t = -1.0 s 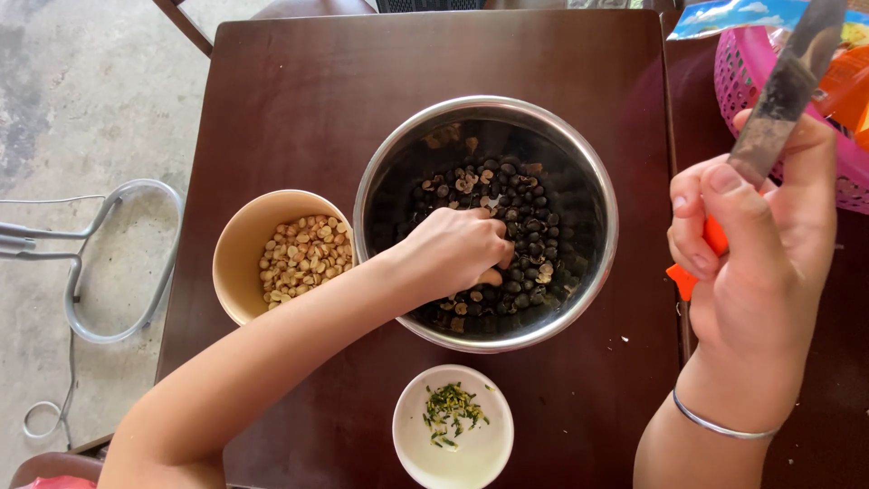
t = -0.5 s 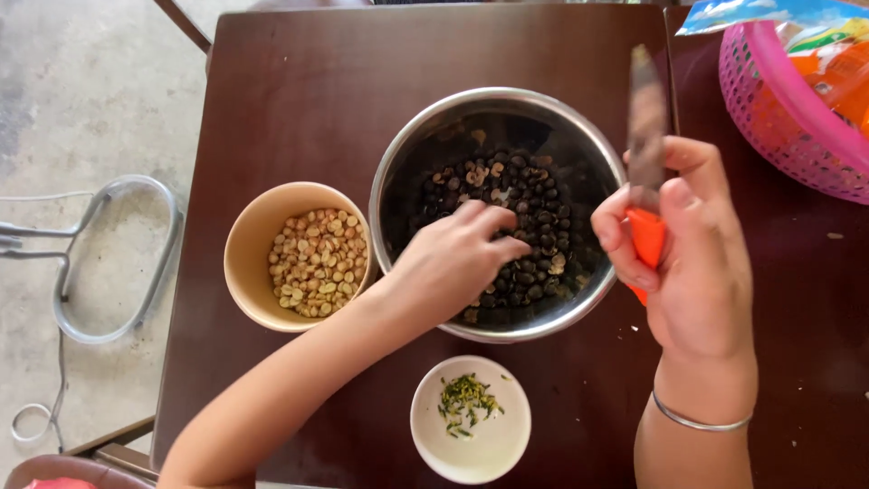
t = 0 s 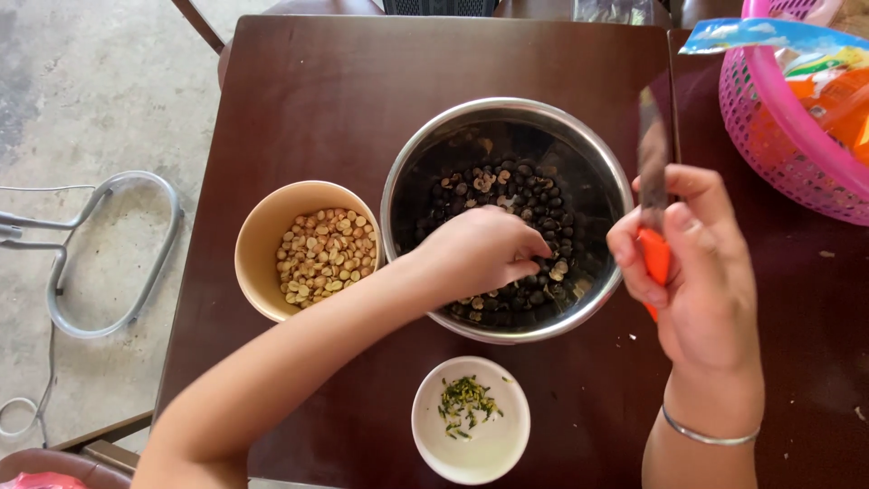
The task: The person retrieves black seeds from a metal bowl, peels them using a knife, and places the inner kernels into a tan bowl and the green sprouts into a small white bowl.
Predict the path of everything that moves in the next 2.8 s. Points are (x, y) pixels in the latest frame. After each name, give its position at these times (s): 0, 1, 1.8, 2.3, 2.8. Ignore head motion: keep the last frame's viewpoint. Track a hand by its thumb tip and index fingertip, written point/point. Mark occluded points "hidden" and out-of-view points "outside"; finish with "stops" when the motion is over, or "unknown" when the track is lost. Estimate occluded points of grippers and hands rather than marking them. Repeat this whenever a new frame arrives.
knife with orange handle: (653, 215) (508, 305) (512, 287) (525, 273) (522, 272)
left hand: (534, 269)/(544, 259) (484, 278)/(502, 265) (484, 270)/(488, 263) (486, 275)/(484, 235) (478, 280)/(480, 264)
right hand: (679, 205)/(651, 183) (525, 327)/(520, 276) (533, 307)/(516, 272) (547, 283)/(533, 276) (536, 291)/(538, 274)

